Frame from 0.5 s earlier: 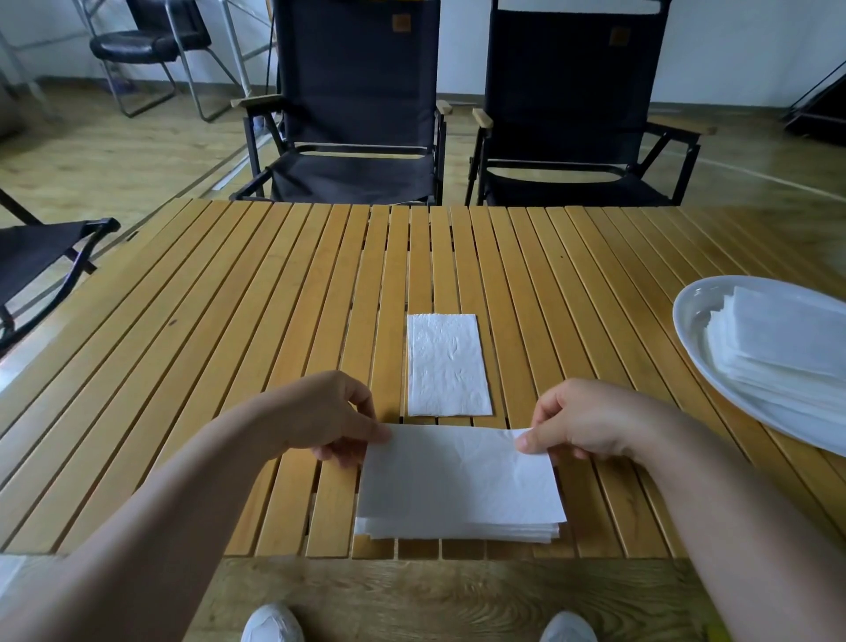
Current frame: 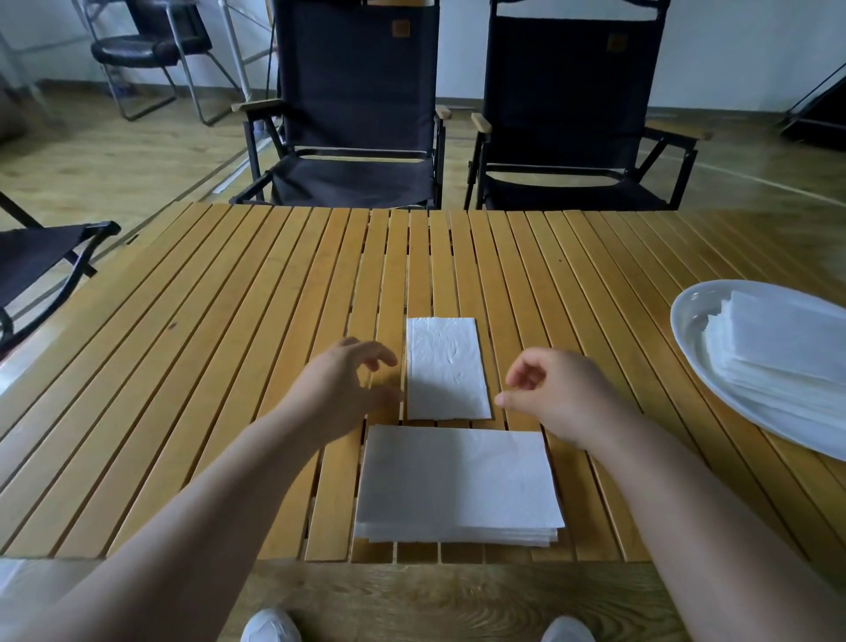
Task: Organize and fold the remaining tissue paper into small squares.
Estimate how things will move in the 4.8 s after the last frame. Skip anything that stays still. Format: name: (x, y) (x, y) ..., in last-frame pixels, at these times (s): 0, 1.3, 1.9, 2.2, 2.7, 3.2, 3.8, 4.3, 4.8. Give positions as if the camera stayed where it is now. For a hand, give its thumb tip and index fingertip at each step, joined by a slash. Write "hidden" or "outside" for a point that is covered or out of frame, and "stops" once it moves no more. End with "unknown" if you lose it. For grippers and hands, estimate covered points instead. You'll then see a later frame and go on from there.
folded white tissue: (447, 368) (443, 356) (451, 352) (450, 361) (455, 414) (457, 464) (454, 471) stops
left hand: (403, 391)/(399, 360) (425, 388)/(427, 351) (395, 337)/(395, 343) (393, 338)/(396, 337) (399, 391)/(399, 391) (401, 443)/(399, 432) (400, 454)/(383, 452) (401, 434)/(365, 433) (405, 466)/(401, 431)
right hand: (492, 394)/(509, 388) (470, 354)/(462, 353) (497, 340)/(496, 339) (504, 333)/(520, 369) (508, 391)/(525, 413) (510, 444)/(526, 453) (506, 454)/(525, 463) (502, 441)/(537, 434) (495, 471)/(508, 438)

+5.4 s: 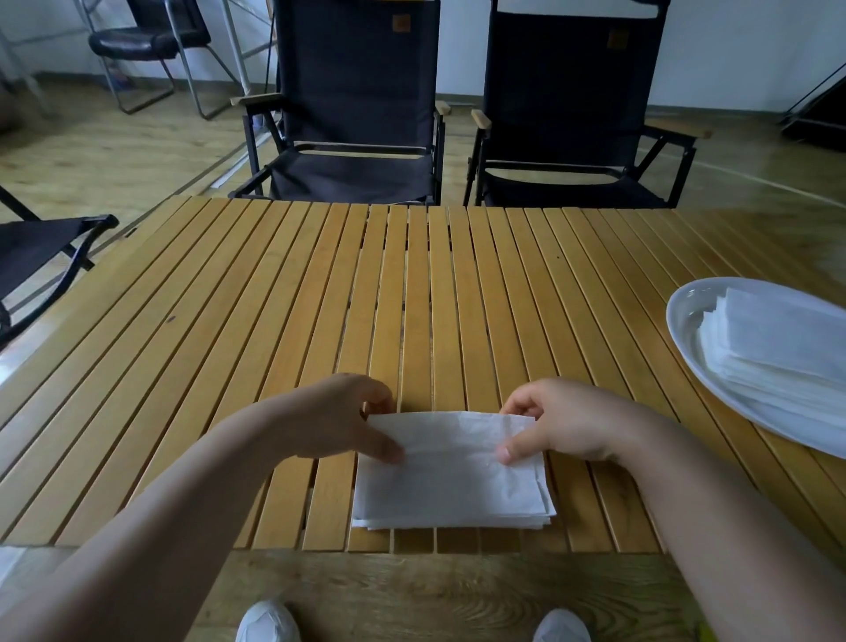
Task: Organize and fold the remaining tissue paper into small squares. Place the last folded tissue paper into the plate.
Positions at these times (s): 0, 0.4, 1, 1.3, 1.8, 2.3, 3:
folded white tissue: (452, 463) (457, 441) (466, 396) (496, 367) (706, 374) outside (829, 344)
stack of folded white tissues: (453, 470) (459, 447) (466, 401) (497, 376) (707, 382) outside (824, 358)
left hand: (402, 455)/(397, 429) (401, 435)/(401, 407) (411, 366)/(400, 352) (435, 330)/(432, 326) (652, 342)/(619, 330) (804, 286)/(755, 247) (824, 323)/(811, 285)
right hand: (491, 458)/(496, 435) (495, 439)/(504, 426) (519, 376)/(518, 377) (563, 341)/(557, 358) (799, 357)/(784, 381) outside outside

